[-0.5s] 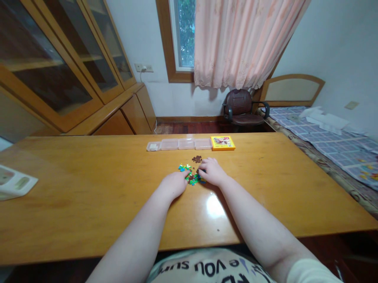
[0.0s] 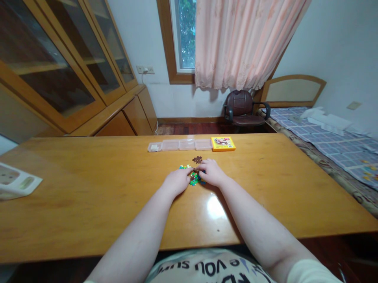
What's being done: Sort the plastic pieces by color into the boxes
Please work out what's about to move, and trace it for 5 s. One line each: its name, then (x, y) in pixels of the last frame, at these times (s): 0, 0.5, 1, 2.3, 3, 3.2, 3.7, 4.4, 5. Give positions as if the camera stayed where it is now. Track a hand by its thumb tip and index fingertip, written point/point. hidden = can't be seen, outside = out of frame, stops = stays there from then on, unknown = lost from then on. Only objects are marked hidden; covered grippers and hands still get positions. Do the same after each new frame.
left hand: (187, 177)/(193, 170) (187, 178)/(193, 171) (185, 177)/(191, 170) (184, 177)/(187, 171) (186, 178)/(192, 175) (186, 179)/(191, 178) (187, 179)/(191, 181) (187, 178)/(189, 176) (187, 180)/(193, 174)
right hand: (199, 172)/(196, 172) (200, 171)/(198, 172) (199, 173)/(194, 172) (197, 172)/(192, 169) (198, 174)/(199, 178) (199, 174)/(198, 178) (198, 175)/(200, 179) (200, 170)/(202, 174) (199, 172)/(200, 176)

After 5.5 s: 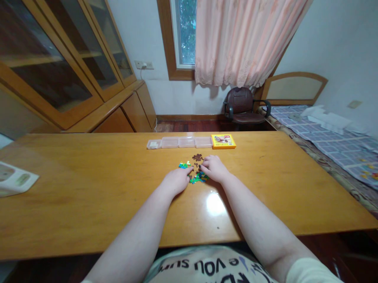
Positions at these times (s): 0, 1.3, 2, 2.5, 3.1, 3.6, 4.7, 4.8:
left hand: (187, 177)/(193, 168) (185, 177)/(190, 175) (185, 177)/(191, 174) (187, 180)/(189, 182) (187, 179)/(193, 177) (187, 178)/(194, 175) (185, 176)/(189, 172) (185, 174)/(190, 170)

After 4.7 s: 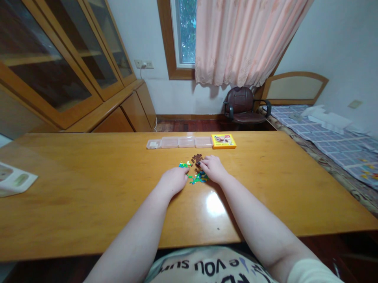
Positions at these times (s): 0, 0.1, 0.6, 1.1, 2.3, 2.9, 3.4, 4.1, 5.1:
left hand: (185, 176)/(189, 172) (185, 174)/(190, 170) (186, 171)/(190, 164) (189, 170)/(194, 164) (194, 178)/(200, 180) (192, 175)/(197, 172) (191, 174)/(197, 169) (193, 177)/(198, 173) (194, 176)/(200, 169)
right hand: (199, 163)/(201, 169) (202, 161)/(203, 168) (197, 166)/(199, 171) (200, 162)/(200, 169) (204, 165)/(208, 172) (203, 166)/(206, 173) (204, 163)/(207, 170) (203, 168)/(205, 176) (208, 160)/(210, 167)

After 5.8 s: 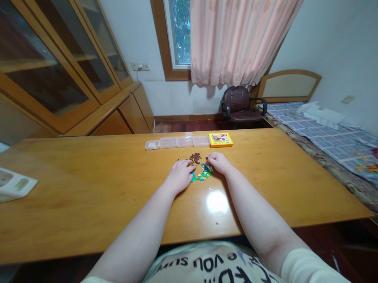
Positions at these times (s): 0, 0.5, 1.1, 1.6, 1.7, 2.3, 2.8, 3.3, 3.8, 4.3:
pile of green, blue and yellow plastic pieces: (200, 175) (194, 174) (196, 173) (194, 175) (193, 175) (195, 176) (194, 176) (196, 176) (194, 182) (192, 182)
left hand: (189, 173)/(195, 166) (175, 165)/(172, 156) (181, 165)/(183, 153) (189, 180)/(189, 167) (188, 177)/(187, 164) (191, 178)/(191, 165) (191, 179)/(191, 167) (190, 175)/(189, 162) (192, 183)/(193, 169) (170, 161)/(174, 160)
right hand: (208, 160)/(206, 166) (205, 161)/(204, 167) (213, 157)/(207, 156) (201, 176)/(200, 162) (201, 175)/(200, 163) (204, 177)/(203, 169) (202, 180)/(200, 171) (202, 179)/(204, 165) (194, 194)/(193, 173) (204, 171)/(208, 157)

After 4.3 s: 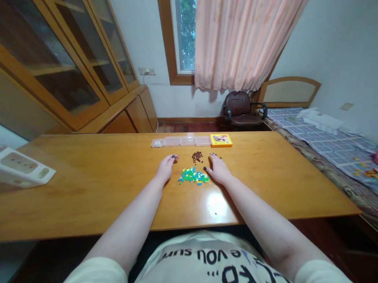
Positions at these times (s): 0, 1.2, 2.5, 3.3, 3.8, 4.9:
pile of brown plastic pieces: (197, 156) hidden (221, 157) (222, 151) stops
left hand: (174, 158)/(178, 157) (179, 162)/(182, 160) (178, 163)/(182, 160) (179, 162)/(182, 160) (179, 163)/(182, 160) (203, 185)/(205, 169)
right hand: (205, 167)/(209, 156) (214, 160)/(207, 154) (229, 154)/(225, 163) (214, 157)/(220, 165) (237, 142)/(238, 152) (231, 140)/(233, 150)

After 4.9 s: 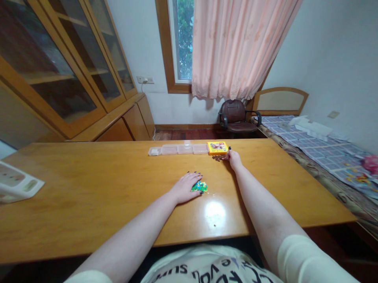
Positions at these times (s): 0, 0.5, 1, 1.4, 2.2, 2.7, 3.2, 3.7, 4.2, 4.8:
pile of green, blue and yellow plastic pieces: (199, 186) (199, 186) (194, 185) (196, 181) stops
left hand: (201, 195)/(203, 178) (199, 184)/(201, 172) (189, 190)/(188, 174) (197, 185)/(197, 171) (187, 173)/(192, 171) (184, 176)/(188, 177) (182, 175)/(187, 174) (186, 174)/(192, 170) (182, 173)/(187, 172) (186, 176)/(191, 174)
right hand: (228, 148)/(230, 158) (224, 152)/(227, 161) (212, 180)/(211, 169) (192, 191)/(195, 171) (201, 169)/(196, 166) (201, 171)/(195, 168) (200, 172)/(194, 170) (200, 169)/(196, 166) (200, 170)/(197, 169) (200, 169)/(197, 165)

